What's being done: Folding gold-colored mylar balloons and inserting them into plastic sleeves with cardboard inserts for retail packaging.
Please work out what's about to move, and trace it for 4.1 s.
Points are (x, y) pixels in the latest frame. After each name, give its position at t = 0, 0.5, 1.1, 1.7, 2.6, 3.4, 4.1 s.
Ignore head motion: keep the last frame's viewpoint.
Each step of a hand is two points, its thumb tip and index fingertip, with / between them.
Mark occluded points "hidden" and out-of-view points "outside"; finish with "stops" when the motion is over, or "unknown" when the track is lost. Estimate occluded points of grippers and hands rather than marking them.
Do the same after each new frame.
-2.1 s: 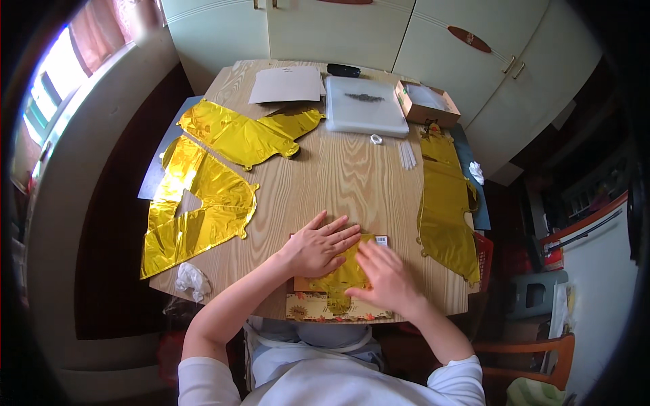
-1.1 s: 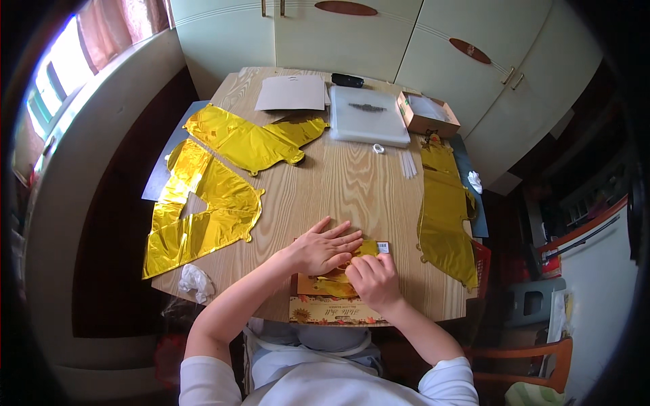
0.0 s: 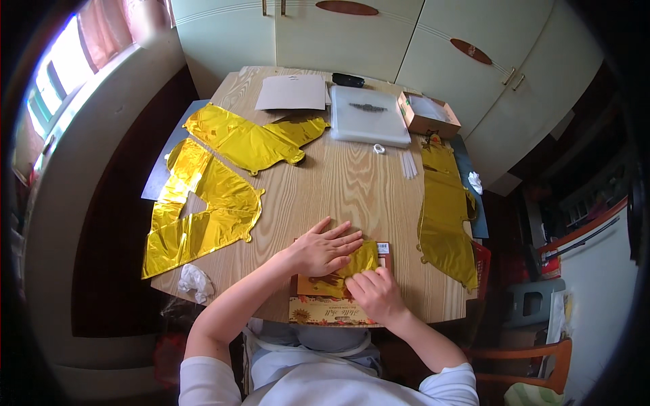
folded gold mylar balloon: (341, 269) (343, 268) (342, 268) (342, 268) (344, 268) (341, 279) (337, 287)
FALL printed cardboard insert: (341, 284) (341, 284) (341, 284) (341, 284) (342, 284) (338, 294) (335, 301)
left hand: (347, 260)/(360, 240) (347, 270)/(362, 243) (347, 285)/(358, 233) (341, 284)/(346, 232) (359, 290)/(349, 244) (356, 310)/(358, 268) (350, 337)/(360, 299)
right hand: (352, 288)/(354, 283) (340, 327)/(351, 291) (352, 268)/(359, 244) (351, 286)/(367, 244) (353, 285)/(364, 245) (353, 340)/(357, 316) (355, 344)/(356, 321)

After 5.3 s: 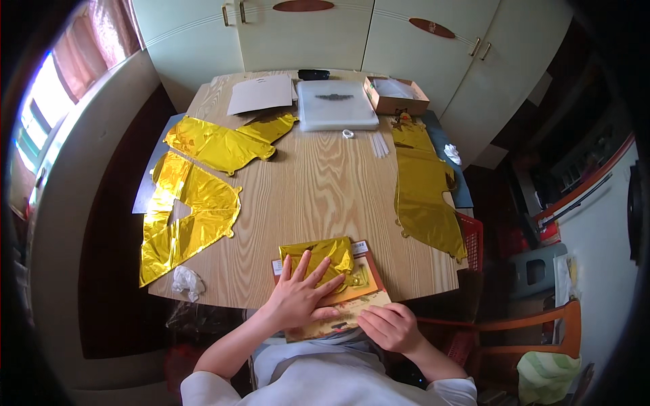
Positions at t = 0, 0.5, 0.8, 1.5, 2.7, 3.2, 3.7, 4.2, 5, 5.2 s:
folded gold mylar balloon: (318, 266) (320, 271) (320, 272) (321, 274) (316, 286) (289, 297) (232, 271) (303, 263) stops
FALL printed cardboard insert: (331, 291) (440, 250) (392, 214) (389, 216) (388, 215) (368, 267) (339, 232) (313, 260) stops
left hand: (339, 315)/(341, 275) (334, 313)/(340, 277) (332, 312)/(340, 279) (334, 313)/(343, 282) (314, 314)/(336, 296) (261, 317)/(274, 303) (202, 281)/(222, 263) (279, 263)/(298, 259) (295, 272)/(288, 239) (311, 283)/(303, 242)
right hand: (367, 324)/(363, 320) (487, 274)/(489, 270) (415, 248)/(412, 244) (321, 262)/(312, 234) (354, 256)/(363, 214) (364, 309)/(360, 288) (374, 220)/(382, 193) (339, 253)/(340, 230) (320, 275)/(323, 227) (321, 281)/(322, 227)

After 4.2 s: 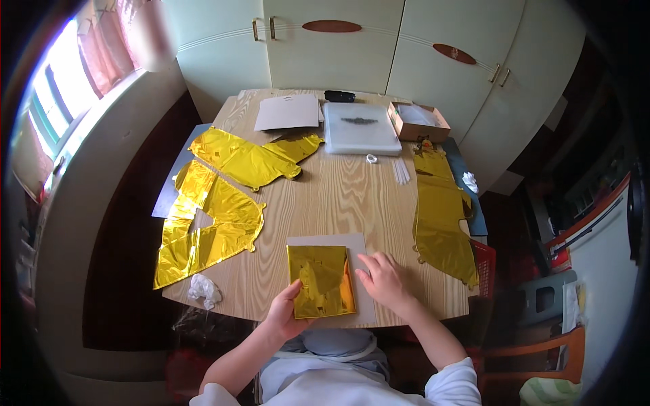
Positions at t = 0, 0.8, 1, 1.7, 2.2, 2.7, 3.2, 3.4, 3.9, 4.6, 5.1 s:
left hand: (298, 280)/(316, 278) (314, 290)/(309, 258) (327, 301)/(323, 261) (319, 311)/(311, 255) (312, 298)/(297, 245) (336, 302)/(344, 257) unknown
right hand: (357, 275)/(359, 252) (336, 295)/(342, 248) (336, 300)/(342, 248) (338, 308)/(342, 249) unknown

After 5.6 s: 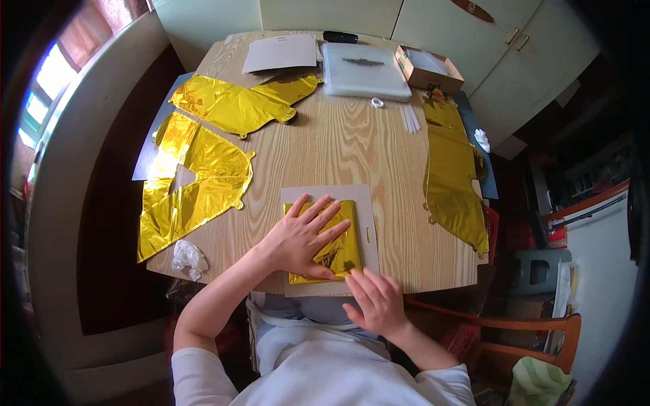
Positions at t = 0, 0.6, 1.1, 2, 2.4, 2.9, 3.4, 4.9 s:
folded gold mylar balloon: (324, 241) (322, 241) (323, 241) (323, 242) (323, 242) (323, 242) (322, 241) (262, 270)
FALL printed cardboard insert: (329, 239) (329, 239) (329, 239) (329, 239) (329, 239) (329, 239) (329, 239) (264, 256)
right hand: (344, 305)/(347, 280) (352, 296)/(349, 281) (344, 296)/(347, 281) (359, 292)/(356, 279) (344, 272)/(347, 224) (352, 283)/(346, 206) (352, 282)/(345, 205) (357, 92)/(356, 78)

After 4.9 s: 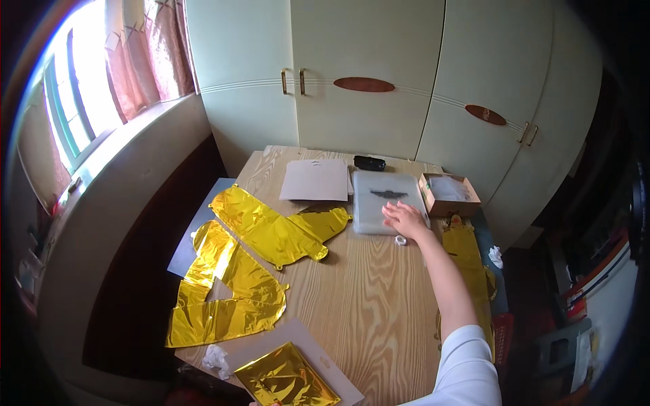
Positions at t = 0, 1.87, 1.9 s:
folded gold mylar balloon: (287, 382) (318, 386) (318, 385)
FALL printed cardboard insert: (291, 374) (322, 382) (323, 382)
clear plastic sleeve: (389, 200) (368, 330) (369, 330)
left hand: (279, 400)/(286, 404) outside/(314, 399) (308, 405)/(315, 399)
right hand: (383, 223)/(383, 207) (352, 352)/(352, 347) (352, 353)/(352, 347)

